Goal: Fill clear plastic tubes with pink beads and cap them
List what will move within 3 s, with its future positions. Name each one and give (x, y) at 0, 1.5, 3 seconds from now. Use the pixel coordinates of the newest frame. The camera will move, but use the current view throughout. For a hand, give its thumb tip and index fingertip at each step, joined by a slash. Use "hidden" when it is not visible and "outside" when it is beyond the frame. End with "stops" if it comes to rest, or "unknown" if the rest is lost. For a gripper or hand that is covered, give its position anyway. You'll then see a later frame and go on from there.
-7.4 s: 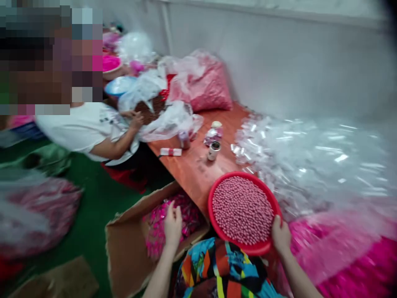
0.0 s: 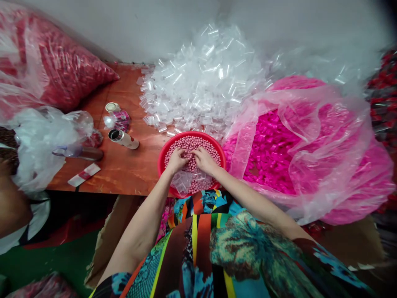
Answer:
clear plastic tube: (187, 155) (202, 164) (207, 168)
pink cap: hidden (260, 170) (210, 158)
left hand: (188, 160)/(190, 153) (204, 157)/(208, 156) (213, 165)/(213, 167)
right hand: (196, 157)/(189, 153) (260, 169)/(262, 169) (215, 165)/(209, 162)

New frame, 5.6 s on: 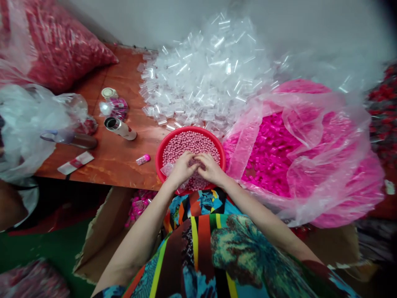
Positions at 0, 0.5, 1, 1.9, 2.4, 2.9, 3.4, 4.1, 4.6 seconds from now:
clear plastic tube: (194, 161) (192, 164) (185, 153) (193, 166) (194, 171) (197, 171) (200, 171) (208, 168) (204, 170)
pink cap: hidden hidden hidden hidden hidden hidden (259, 163) (215, 160) (208, 161)
left hand: (198, 165)/(199, 157) (188, 167)/(193, 164) (188, 160)/(193, 158) (194, 162)/(200, 167) (197, 162)/(197, 173) unknown
right hand: (200, 167)/(194, 161) (199, 168)/(192, 157) (204, 156)/(198, 150) (201, 167)/(191, 160) (200, 172)/(195, 169) (230, 158)/(228, 156) (258, 161)/(259, 162) (222, 166)/(214, 160) (213, 166)/(207, 162)

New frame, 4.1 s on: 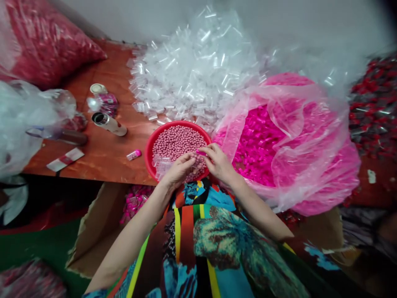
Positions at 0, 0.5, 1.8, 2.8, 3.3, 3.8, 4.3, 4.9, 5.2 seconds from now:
clear plastic tube: (195, 161) (191, 162) (188, 168) (138, 162) stops
pink cap: (200, 152) (194, 153) (190, 160) (158, 158) (144, 156) stops
clear plastic tube: hidden hidden hidden hidden (166, 154) (175, 152) (174, 145) (174, 154) (180, 159)
left hand: (198, 159)/(198, 156) (192, 162)/(192, 159) (192, 169)/(189, 173) (150, 163)/(148, 154) (169, 152)/(170, 155) (172, 157)/(174, 152) (174, 152)/(177, 152) (175, 153)/(179, 149) (181, 154)/(186, 159)
right hand: (205, 156)/(197, 150) (195, 157)/(189, 153) (184, 177)/(183, 155) unknown

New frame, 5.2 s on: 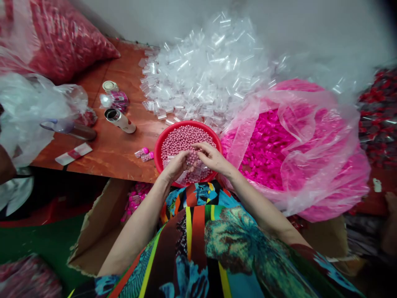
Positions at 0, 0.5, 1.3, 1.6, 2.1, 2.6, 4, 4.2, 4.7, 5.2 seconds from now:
clear plastic tube: (192, 157) (192, 162) (195, 163) (204, 164) (214, 162) (207, 166) (201, 182) (203, 177) (187, 171) (136, 162)
pink cap: hidden hidden hidden (246, 156) (234, 151) (210, 158) hidden (209, 172) (188, 165) (141, 157)
left hand: (193, 152)/(197, 158) (194, 151)/(193, 163) (197, 157)/(196, 162) (206, 155)/(207, 159) (215, 161)/(216, 156) (212, 164)/(212, 160) (214, 183)/(211, 185) (209, 174)/(209, 174) (194, 166)/(193, 171) (146, 158)/(141, 155)
right hand: (199, 153)/(190, 148) (197, 167)/(193, 163) (258, 160)/(254, 159) (244, 156)/(244, 154) (236, 153)/(235, 151) (215, 159)/(209, 159) (197, 157)/(183, 156) (215, 142)/(193, 147) (187, 178)/(185, 167) (170, 160)/(174, 158)

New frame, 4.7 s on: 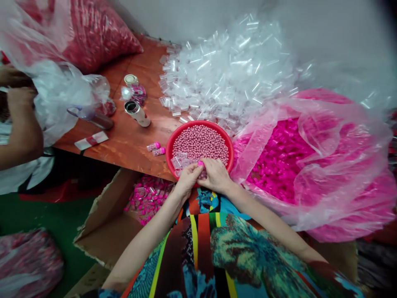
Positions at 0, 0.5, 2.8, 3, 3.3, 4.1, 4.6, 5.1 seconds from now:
clear plastic tube: (198, 170) (150, 155) (150, 164) stops
pink cap: (200, 164) (155, 151) (152, 159) stops
clear plastic tube: hidden (179, 156) (213, 162) (216, 162) (220, 165) (216, 164) (208, 162) (207, 164)
pink cap: hidden hidden hidden (266, 172) (265, 161) (220, 152) (211, 154) (207, 155)
left hand: (207, 166)/(204, 171) (158, 152)/(154, 148) (218, 156)/(219, 159) (220, 156)/(222, 159) (226, 161)/(224, 160) (222, 162)/(221, 160) (207, 159)/(210, 160) (205, 161)/(207, 161)
right hand: (197, 177)/(196, 166) (181, 156)/(185, 155) (248, 174)/(254, 176) (258, 173)/(262, 170) (264, 168)/(265, 160) (227, 157)/(221, 150) (217, 159)/(211, 156) (213, 160)/(208, 157)

